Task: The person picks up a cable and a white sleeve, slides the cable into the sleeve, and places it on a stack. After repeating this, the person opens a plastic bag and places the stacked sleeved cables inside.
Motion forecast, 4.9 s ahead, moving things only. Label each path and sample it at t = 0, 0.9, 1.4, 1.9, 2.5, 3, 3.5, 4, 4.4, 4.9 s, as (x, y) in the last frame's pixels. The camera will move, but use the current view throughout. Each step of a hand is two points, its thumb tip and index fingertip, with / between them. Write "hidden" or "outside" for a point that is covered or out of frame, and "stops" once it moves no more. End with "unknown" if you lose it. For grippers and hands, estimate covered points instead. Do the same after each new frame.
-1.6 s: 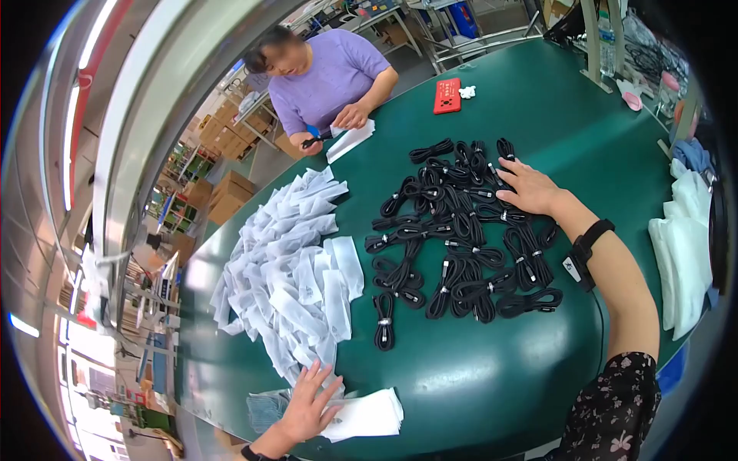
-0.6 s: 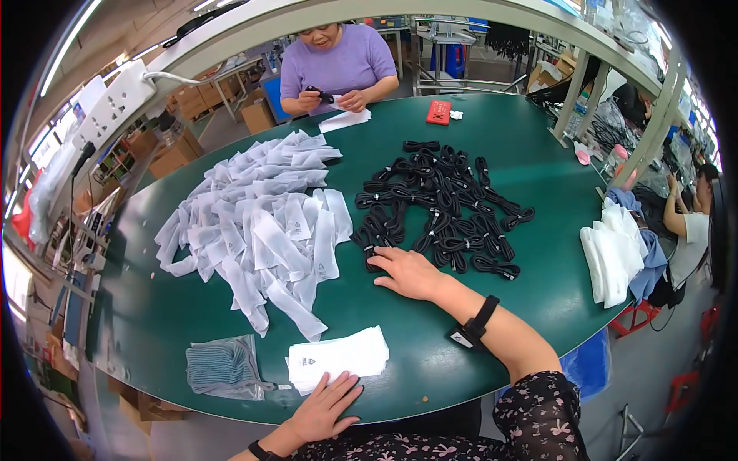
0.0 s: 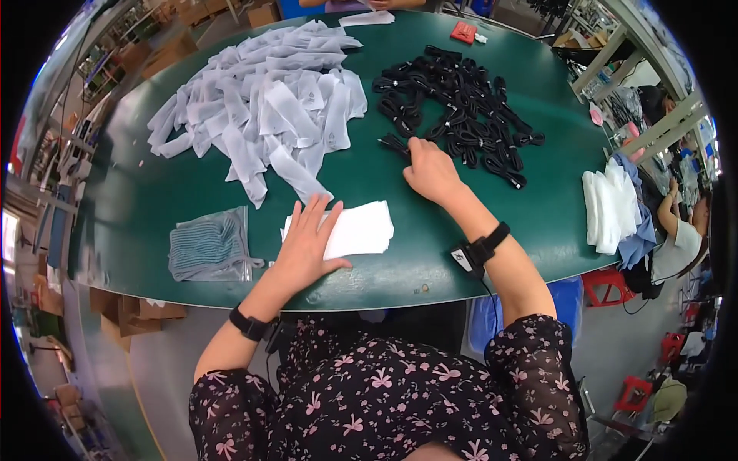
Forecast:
coiled black cable: (399, 148) (416, 183) (417, 178) (426, 204) (411, 229) (403, 257) hidden hidden hidden hidden
white sleeve: hidden hidden hidden (342, 235) (332, 237) (337, 228) (349, 205) (267, 147) stops
coiled black cable: hidden hidden hidden hidden hidden hidden hidden (469, 151) (432, 212) (409, 253)
white sleeve: hidden hidden hidden hidden hidden hidden hidden (339, 238) (333, 241) (336, 215)
left hand: (343, 263)/(338, 206) (235, 258)/(228, 247) (237, 259)/(233, 253) (351, 245)/(347, 242) (370, 233)/(365, 229) (379, 246)/(379, 244) (338, 189)/(336, 187) (370, 233)/(368, 223) (374, 240)/(370, 235) (372, 238)/(371, 234)
right hand: (412, 164)/(413, 149) (421, 195)/(427, 182) (426, 202)/(413, 181) (444, 220)/(448, 210) (428, 237)/(423, 223) (412, 260)/(406, 252) (384, 223)/(380, 198) (465, 155)/(472, 152) (452, 226)/(452, 212) (432, 257)/(417, 245)

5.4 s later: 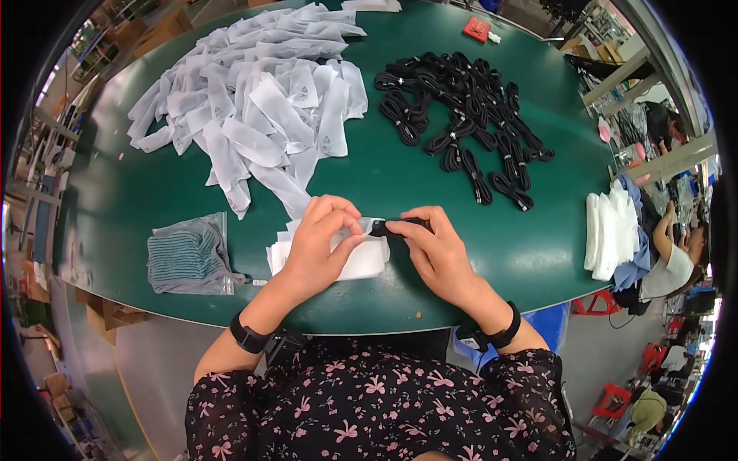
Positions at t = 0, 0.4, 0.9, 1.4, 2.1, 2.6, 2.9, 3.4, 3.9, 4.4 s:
coiled black cable: (394, 228) (307, 147) hidden hidden hidden hidden hidden hidden hidden hidden
white sleeve: (340, 234) (318, 171) (291, 123) (258, 110) stops
left hand: (355, 237)/(353, 232) (298, 145)/(302, 149) (251, 87)/(261, 85) (277, 211)/(303, 162) (281, 206)/(305, 157) (280, 207)/(303, 158) (280, 207)/(301, 157) (281, 206)/(305, 157) (281, 201)/(305, 152) (205, 254)/(193, 219)
right hand: (410, 244)/(390, 231) (393, 191)/(383, 158) (335, 134)/(321, 96) (406, 173)/(398, 143) stops

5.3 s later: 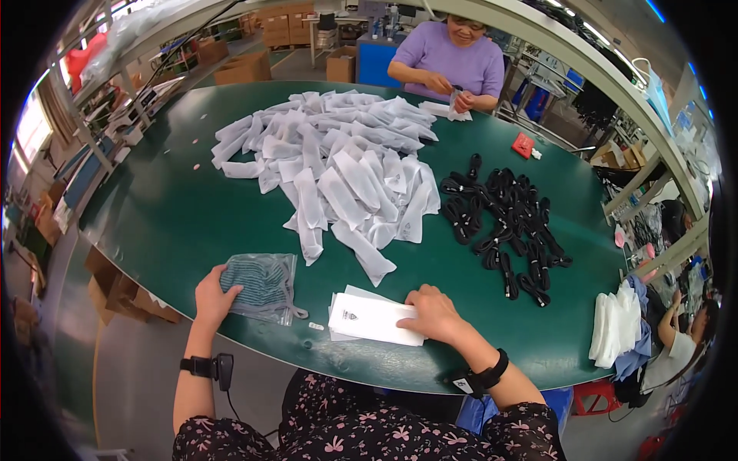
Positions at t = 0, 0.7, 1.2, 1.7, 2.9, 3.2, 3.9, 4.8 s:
stack of white sleeves: (376, 318) (457, 343) (545, 337) (551, 343) stops
zip bag with striped fabric: (258, 287) (339, 331) (459, 340) (460, 331) stops
clear plastic bag: hidden hidden hidden hidden (111, 61) (109, 63) (104, 62) (252, 253)
left hand: (239, 289)/(223, 263) (313, 337)/(308, 308) (414, 337)/(413, 312) (135, 159)/(150, 160) (105, 48)/(103, 51) (103, 49)/(102, 53) (77, 93)/(83, 97) (218, 274)/(210, 233)
right hand: (401, 324)/(408, 301) (479, 342)/(481, 332) (560, 330)/(568, 320) (414, 318)/(409, 300) (323, 308)/(323, 304) (324, 307)/(323, 302) (347, 314)/(344, 310) (411, 455)/(418, 457)

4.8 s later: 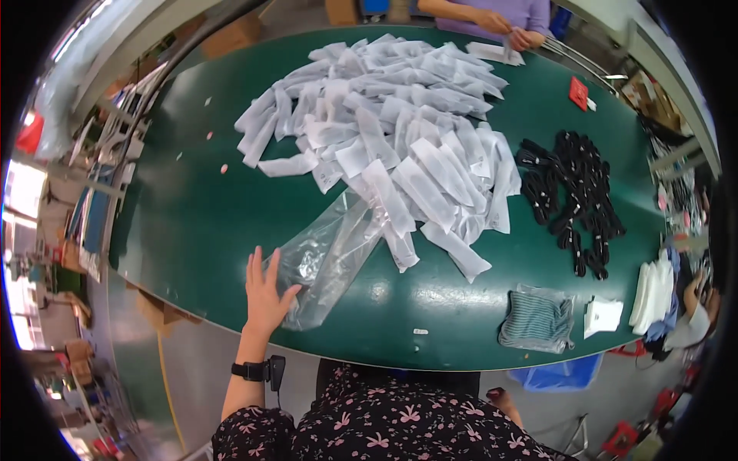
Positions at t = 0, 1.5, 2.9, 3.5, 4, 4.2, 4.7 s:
clear plastic bag: (326, 259) (293, 254) (290, 249) (290, 256) (293, 296) (299, 276) (318, 273)
left hand: (294, 288)/(275, 253) (265, 282)/(258, 278) (229, 229)/(220, 210) (235, 253)/(234, 257) (282, 285)/(271, 293) (255, 266)/(257, 274) (297, 284)/(294, 294)
right hand: (480, 402)/(485, 403) (442, 388)/(443, 389) (354, 231)/(361, 241) (365, 245)/(372, 243) (285, 279)/(289, 278) (329, 263)/(333, 261) (321, 305)/(313, 290)

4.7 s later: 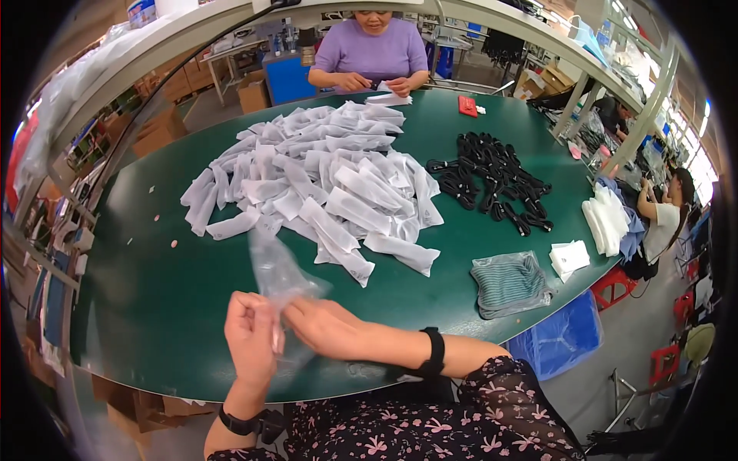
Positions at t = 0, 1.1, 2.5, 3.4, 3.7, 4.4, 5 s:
clear plastic bag: (283, 288) (282, 274) (181, 342) stops
cable in white sleeve: (402, 252) (402, 252) (385, 251) (341, 328) (347, 344) (366, 355) (364, 351)
cable in white sleeve: hidden hidden hidden hidden (417, 216) (349, 312) (358, 336)
left hand: (264, 301)/(263, 314) (252, 330)/(266, 315) (315, 343)/(309, 309) (324, 347)/(320, 334) (328, 361)/(326, 347) (342, 365)/(340, 352) (343, 363)/(342, 341)
right hand: (294, 331)/(282, 316) (277, 333)/(257, 316) (371, 255)/(380, 240) (443, 183)/(440, 167) (393, 241)/(403, 227) (387, 309)/(380, 303) (382, 268)/(369, 262)

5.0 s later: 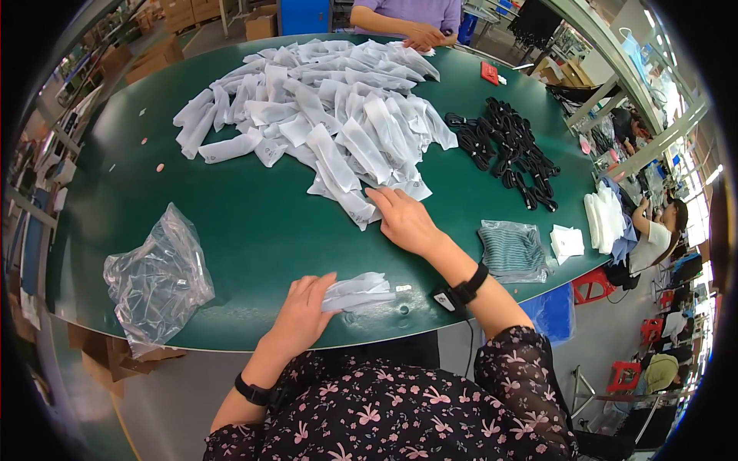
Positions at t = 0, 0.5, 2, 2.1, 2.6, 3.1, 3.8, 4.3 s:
cable in white sleeve: (360, 302) (364, 305) (363, 310) (363, 310) (363, 312) stops
cable in white sleeve: (355, 285) (360, 289) (361, 296) (359, 297) (359, 298) stops
cable in white sleeve: (402, 192) (370, 258) (363, 281) (355, 287) (359, 280) hidden hidden hidden
cable in white sleeve: (353, 203) (353, 203) (343, 205) (330, 224) (322, 229) (353, 281) (355, 275) (358, 276)
cable in white sleeve: (333, 159) (333, 159) (333, 159) (333, 159) (333, 159) (333, 159) (325, 219) (347, 259)
right hand: (388, 214)/(376, 205) (419, 235)/(406, 227) (359, 233)/(341, 220) (346, 253)/(324, 239) (349, 243)/(341, 226) (357, 220)/(336, 207) (353, 226)/(350, 209) (387, 254)/(377, 238)

